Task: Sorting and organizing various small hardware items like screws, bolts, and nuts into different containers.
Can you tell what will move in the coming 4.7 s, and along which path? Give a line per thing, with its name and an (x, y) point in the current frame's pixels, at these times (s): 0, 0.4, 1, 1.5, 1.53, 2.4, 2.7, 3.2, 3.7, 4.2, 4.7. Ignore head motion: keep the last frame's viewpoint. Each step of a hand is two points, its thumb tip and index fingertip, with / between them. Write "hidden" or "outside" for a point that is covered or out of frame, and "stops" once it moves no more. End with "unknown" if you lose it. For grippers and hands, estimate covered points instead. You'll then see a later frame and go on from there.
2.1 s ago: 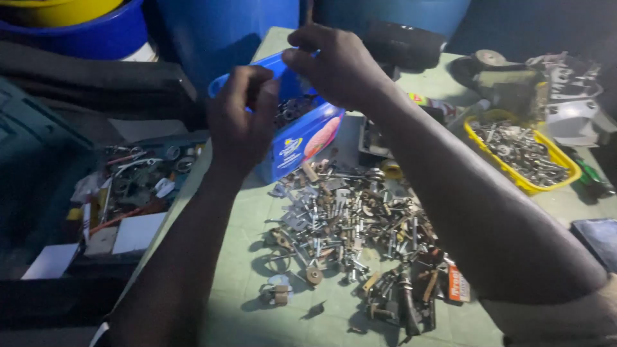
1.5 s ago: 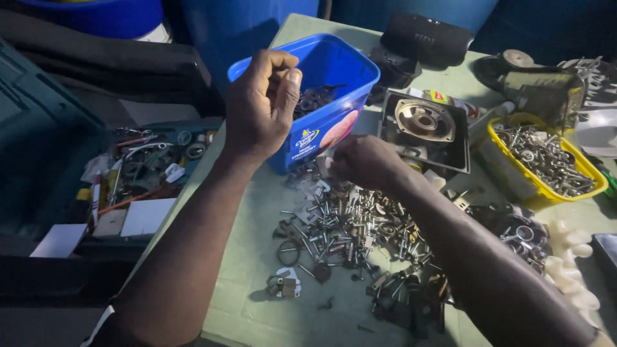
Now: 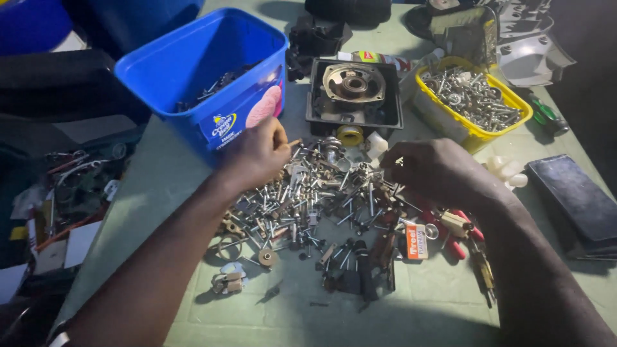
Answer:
bunch of screws and small metal parts: hidden (280, 159) hidden hidden hidden (310, 157) (310, 159) (327, 169) (307, 158) (324, 165) (318, 162)
left hand: (287, 148)/(282, 147) (285, 141)/(302, 132) (306, 152)/(322, 145) (341, 192)/(337, 199) (343, 193)/(338, 198) (318, 164)/(327, 156) (317, 167)/(330, 156) (337, 168)/(342, 173) (314, 161)/(323, 158) (326, 181)/(340, 179) (340, 162)/(324, 180)
right hand: (390, 175)/(383, 170) (368, 192)/(353, 180) (365, 194)/(362, 184) (359, 197)/(361, 191) (358, 196)/(357, 189) (360, 187)/(359, 188) (368, 167)/(358, 160) (348, 167)/(339, 161) (373, 198)/(368, 180) (363, 182)/(362, 168) (385, 202)/(380, 185)

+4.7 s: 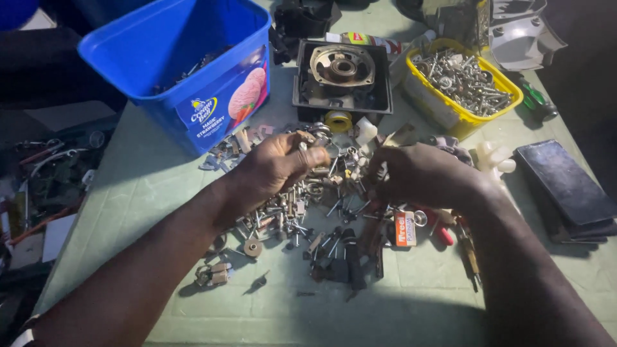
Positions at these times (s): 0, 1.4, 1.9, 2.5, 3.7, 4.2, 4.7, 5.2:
bunch of screws and small metal parts: (305, 151) (300, 162) (305, 154) (306, 152) (313, 152) (202, 30) hidden hidden
left hand: (327, 151)/(311, 170) (313, 140)/(317, 151) (324, 157)/(323, 168) (332, 161)/(329, 168) (332, 163)/(328, 167) (213, 58)/(199, 56) (287, 157)/(277, 158) (279, 153)/(285, 142)
right hand: (374, 191)/(370, 174) (359, 186)/(368, 183) (364, 171)/(367, 168) (354, 139)/(362, 130) (342, 131)/(338, 141) (334, 143)/(334, 147) (345, 178)/(335, 172) (351, 174)/(339, 170)

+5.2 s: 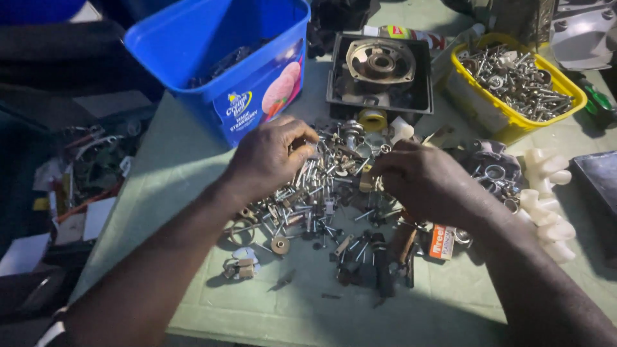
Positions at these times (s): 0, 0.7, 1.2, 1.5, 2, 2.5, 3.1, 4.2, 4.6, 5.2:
black cylindrical part: (382, 266) (382, 266) (382, 266) (380, 239) hidden hidden hidden hidden hidden hidden
left hand: (311, 150)/(318, 139) (336, 226)/(346, 229) (339, 230)/(345, 232) (332, 228)/(331, 230) (323, 207)/(338, 205) (322, 199)/(342, 195) (340, 292)/(330, 286) (317, 247)/(322, 239) (330, 232)/(331, 233) (333, 242)/(321, 223)
right hand: (386, 176)/(373, 171) (380, 204)/(376, 198) (385, 244)/(374, 243) (399, 191)/(392, 195) (386, 247)/(373, 244) (372, 228)/(364, 219) (379, 235)/(376, 240) (365, 237)/(383, 241) (377, 198)/(365, 202) (379, 181)/(356, 170)

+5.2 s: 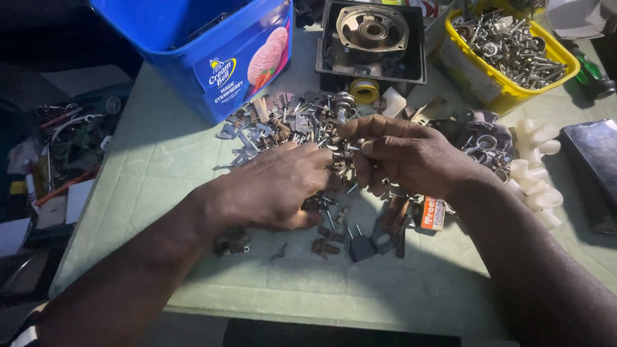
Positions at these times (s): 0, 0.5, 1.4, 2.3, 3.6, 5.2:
left hand: (322, 214)/(310, 196) (322, 213)/(305, 203) (331, 209)/(313, 201) (326, 193)/(330, 192) (333, 198)/(338, 190) (155, 26)/(169, 5)
right hand: (368, 151)/(345, 140) (372, 149)/(349, 135) (382, 163)/(363, 164) (368, 180)/(369, 177) (366, 123)/(366, 153) unknown

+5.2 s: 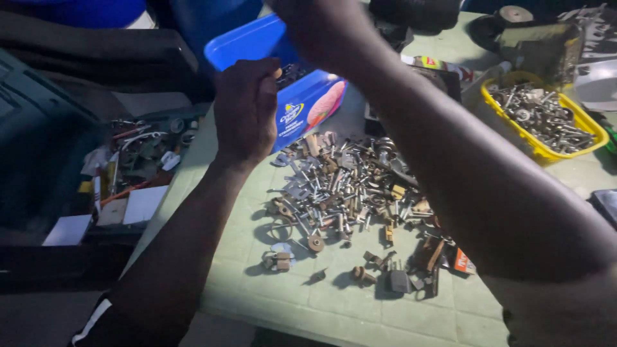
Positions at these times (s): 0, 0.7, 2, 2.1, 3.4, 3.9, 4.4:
left hand: (269, 80)/(278, 66) (323, 147)/(342, 139) (379, 234)/(387, 231) (404, 283)/(397, 264) (360, 172)/(364, 171) (345, 165)/(352, 162) (367, 194)/(370, 190)

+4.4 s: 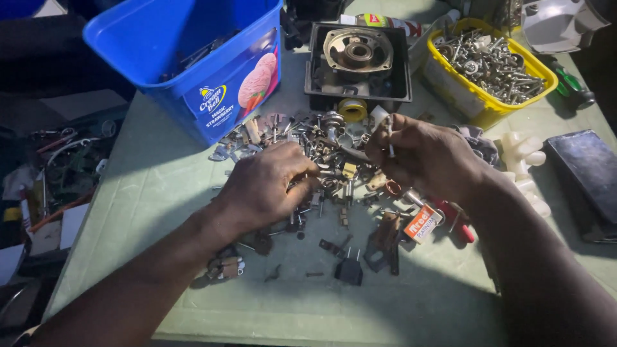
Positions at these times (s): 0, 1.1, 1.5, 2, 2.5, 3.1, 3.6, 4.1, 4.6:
long silver bolt: (390, 137) hidden hidden hidden (403, 145) hidden hidden (388, 139) (384, 149)
small brass nut: hidden hidden hidden hidden hidden hidden (320, 149) (295, 138) hidden
left hand: (311, 178)/(314, 174) (188, 38)/(198, 13) (364, 175)/(338, 163) (334, 154)/(341, 148) (182, 13)/(184, 11) (328, 170)/(329, 160) (311, 154)/(325, 141) (299, 118)/(306, 112) (301, 126)/(304, 126)
right hand: (392, 137)/(382, 138) (390, 126)/(387, 133) (402, 113)/(395, 113) (391, 111)/(394, 129) (389, 114)/(393, 146) (372, 132)/(369, 146) (343, 165)/(347, 166) (391, 131)/(382, 137) (382, 129)/(370, 138)

